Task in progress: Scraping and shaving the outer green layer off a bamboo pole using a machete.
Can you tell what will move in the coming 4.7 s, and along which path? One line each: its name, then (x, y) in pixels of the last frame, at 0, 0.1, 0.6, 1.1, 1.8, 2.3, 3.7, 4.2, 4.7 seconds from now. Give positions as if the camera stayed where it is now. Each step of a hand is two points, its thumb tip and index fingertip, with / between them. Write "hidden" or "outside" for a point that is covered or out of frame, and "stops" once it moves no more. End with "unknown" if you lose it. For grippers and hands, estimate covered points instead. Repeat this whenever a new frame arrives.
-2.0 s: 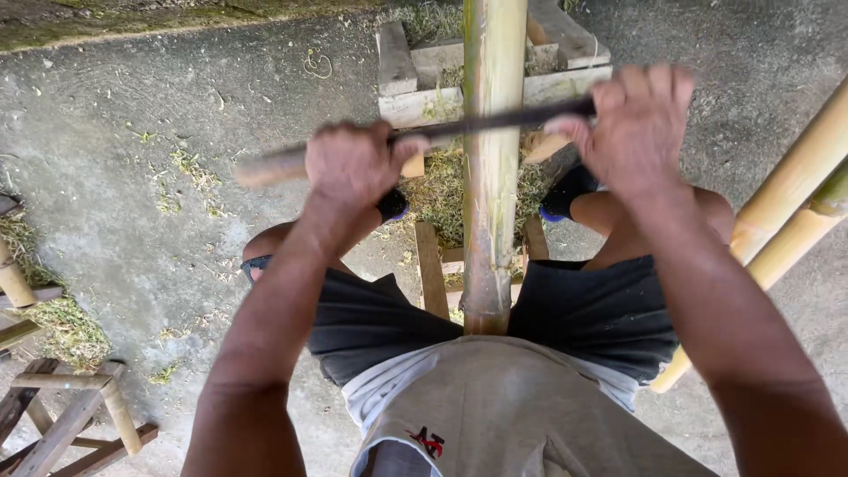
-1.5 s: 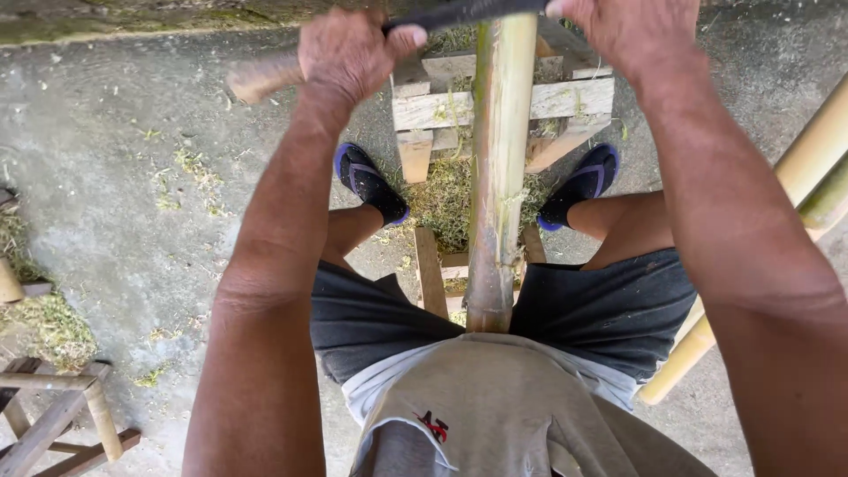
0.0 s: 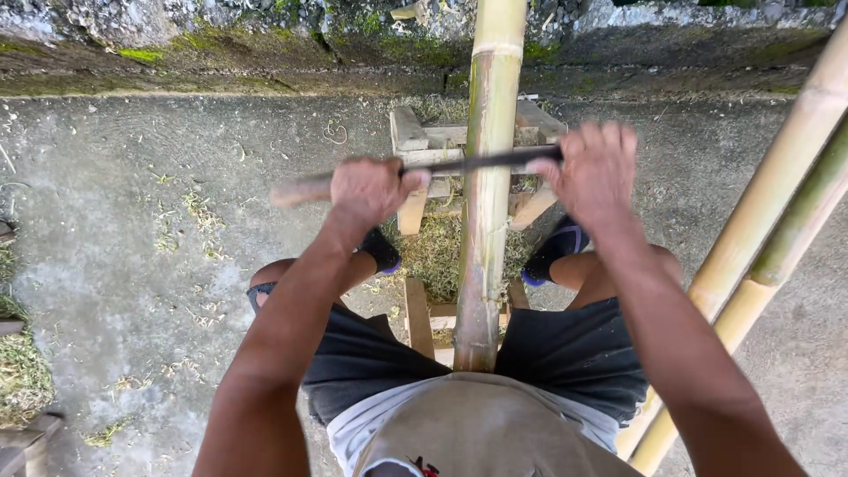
machete with wooden handle: (458, 166) (455, 207) (460, 46) (449, 170) (455, 104) (449, 229) (445, 308) (445, 183) (446, 280)
left hand: (428, 178)/(387, 191) (422, 213)/(384, 224) (432, 64)/(393, 81) (440, 181)/(398, 195) (448, 122)/(404, 134) (443, 242)/(405, 249) (431, 316)/(397, 313) (447, 203)/(401, 212) (446, 295)/(409, 298)
right hand: (525, 168)/(567, 150) (522, 206)/(559, 188) (535, 46)/(577, 14) (529, 174)/(566, 156) (535, 121)/(575, 105) (531, 233)/(568, 211) (525, 311)/(555, 284) (528, 198)/(568, 182) (531, 278)/(560, 258)

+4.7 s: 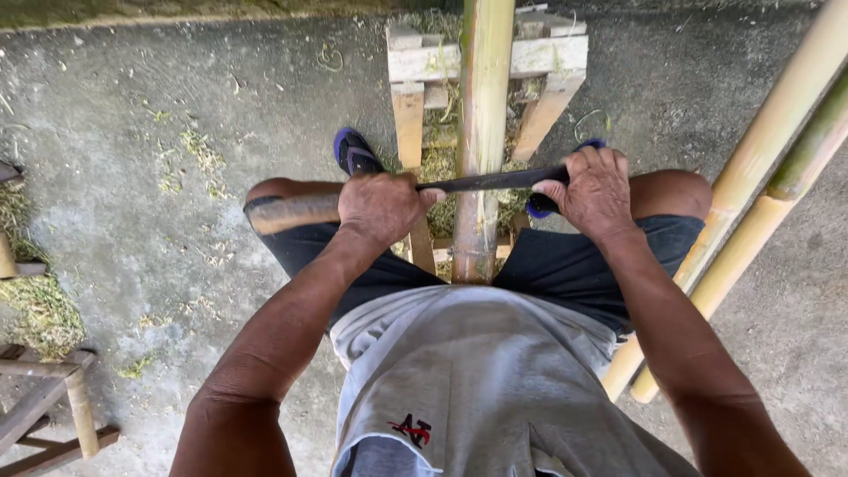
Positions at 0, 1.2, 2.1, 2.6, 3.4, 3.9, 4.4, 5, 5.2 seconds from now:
machete with wooden handle: (445, 186) (435, 151) (432, 113) (447, 188) (444, 164) (469, 91) (467, 130) (468, 131) (474, 98)
left hand: (444, 193)/(408, 201) (430, 148)/(382, 170) (431, 127)/(385, 150) (432, 200)/(402, 197) (430, 172)/(393, 184) (447, 107)/(415, 122) (446, 144)/(413, 149) (448, 146)/(411, 157) (451, 115)/(419, 127)
right hand: (534, 183)/(566, 165) (523, 148)/(550, 126) (525, 122)/(561, 106) (530, 193)/(565, 170) (528, 168)/(564, 155) (555, 90)/(600, 55) (540, 136)/(591, 108) (549, 143)/(599, 132) (558, 110)/(605, 76)

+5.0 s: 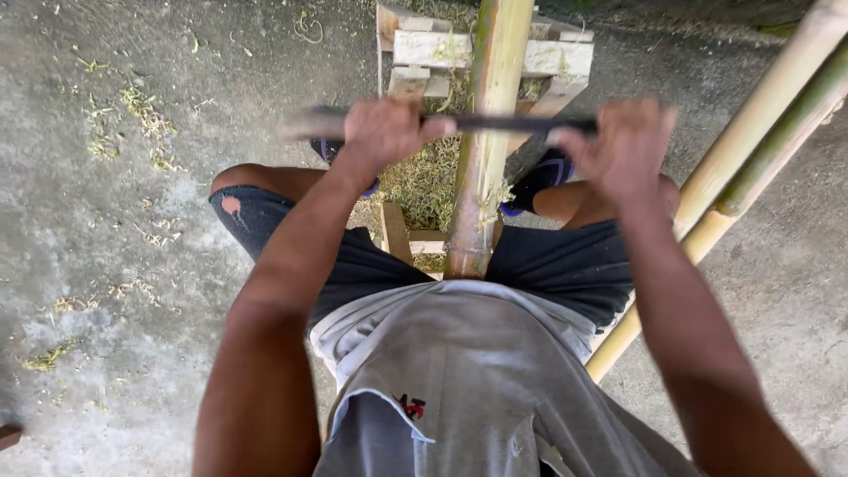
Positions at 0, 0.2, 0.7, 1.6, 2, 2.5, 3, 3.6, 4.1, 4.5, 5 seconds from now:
machete with wooden handle: (472, 123) (482, 90) (471, 128) (476, 121) (461, 167) (460, 173) (470, 74) (466, 78) (455, 182) (476, 90) (462, 148)
left hand: (452, 137)/(406, 144) (458, 105)/(416, 113) (442, 148)/(407, 148) (450, 131)/(409, 138) (450, 164)/(407, 159) (443, 175)/(395, 181) (461, 87)/(413, 94) (462, 92)/(406, 110) (434, 187)/(390, 190) (445, 110)/(405, 117) (425, 164)/(390, 166)
right hand: (553, 144)/(596, 138) (567, 113)/(609, 84) (541, 150)/(587, 139) (554, 139)/(595, 126) (542, 178)/(580, 173) (534, 183)/(572, 177) (560, 104)/(591, 89) (550, 103)/(584, 103) (527, 191)/(566, 175) (548, 108)/(594, 87) (523, 163)/(565, 149)

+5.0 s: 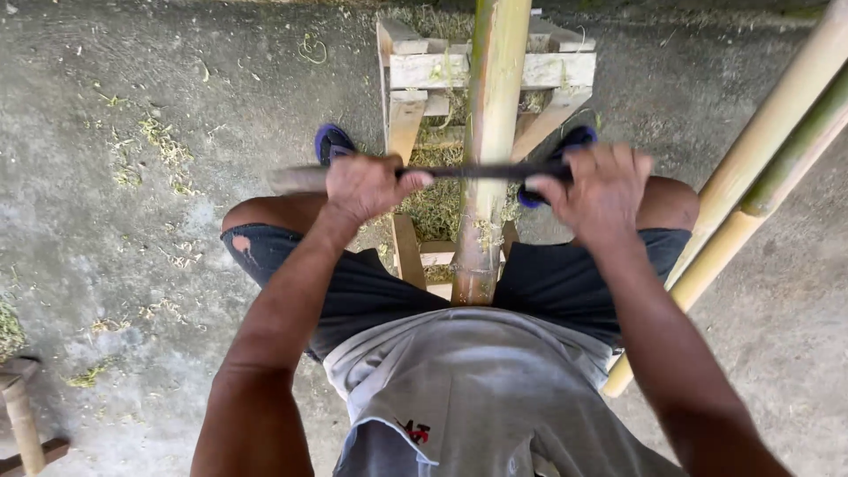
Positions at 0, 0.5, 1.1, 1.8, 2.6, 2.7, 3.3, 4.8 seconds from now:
machete with wooden handle: (464, 171) outside (431, 169) (446, 95) outside outside outside outside
left hand: (427, 189)/(395, 189) (421, 4)/(379, 26) (387, 207)/(362, 185) (377, 118)/(349, 96) outside outside (392, 14)/outside (362, 5)/(345, 2)

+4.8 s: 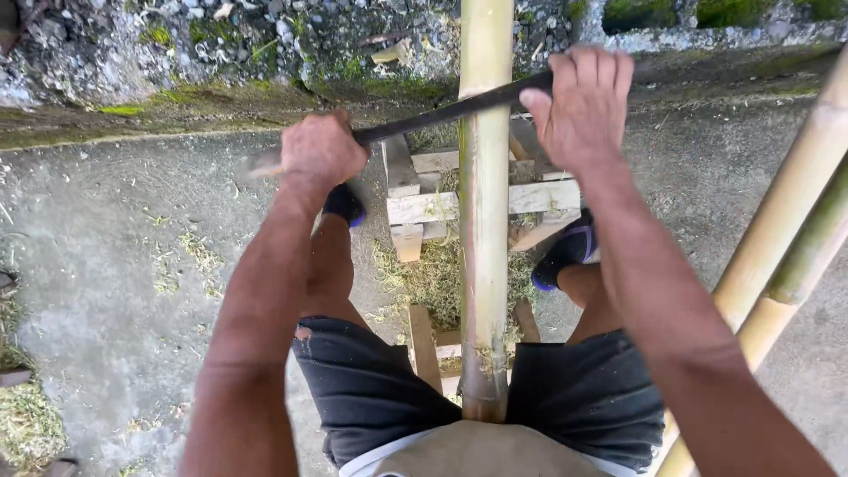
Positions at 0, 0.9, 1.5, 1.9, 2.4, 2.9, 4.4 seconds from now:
machete with wooden handle: (444, 114) (442, 133) (433, 118) (428, 100) (436, 115) (459, 114) (461, 84)
partly scraped bamboo pole: (485, 212) (485, 212) (485, 212) (485, 212) (485, 212) (483, 203) (485, 194)
left hand: (357, 150)/(342, 147) (364, 146)/(351, 136) (356, 125)/(346, 117) (356, 108)/(343, 96) (359, 104)/(354, 98) (385, 150)/(368, 133) (373, 125)/(360, 129)
right hand: (526, 102)/(553, 68) (530, 111)/(558, 77) (545, 115)/(565, 85) (547, 108)/(563, 82) (556, 130)/(576, 101) (465, 266)/(481, 237) (554, 70)/(588, 51)

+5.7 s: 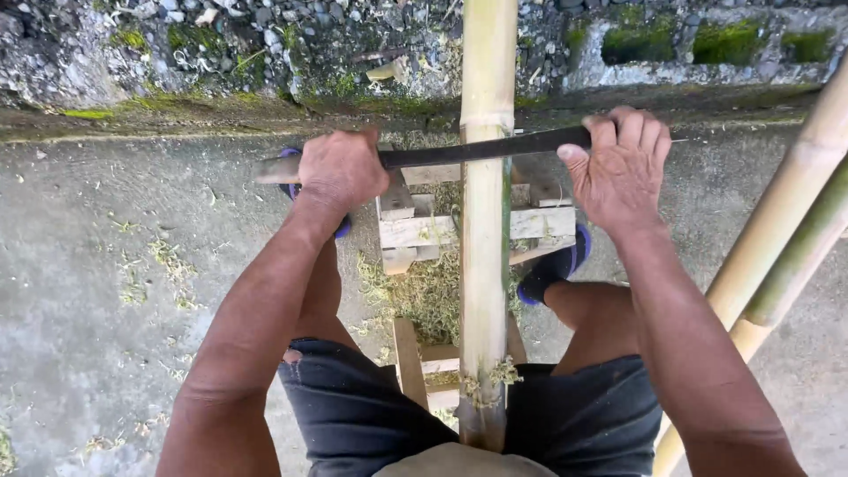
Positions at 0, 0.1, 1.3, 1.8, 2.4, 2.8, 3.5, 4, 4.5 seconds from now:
machete with wooden handle: (466, 151) (472, 115) (487, 145) (486, 105) (469, 114) (467, 96) (460, 71) (459, 105) (472, 107)
left hand: (376, 159)/(368, 155) (382, 149)/(371, 138) (384, 159)/(374, 148) (380, 146)/(365, 144) (377, 158)/(363, 146) (409, 135)/(377, 131) (407, 124)/(369, 129) (406, 134)/(375, 139) (409, 137)/(387, 138)
right hand: (563, 143)/(593, 119) (570, 123)/(597, 102) (564, 141)/(599, 119) (578, 127)/(605, 105) (541, 110)/(585, 77) (551, 90)/(576, 63) (554, 94)/(579, 77) (551, 118)/(573, 102) (544, 93)/(566, 69)

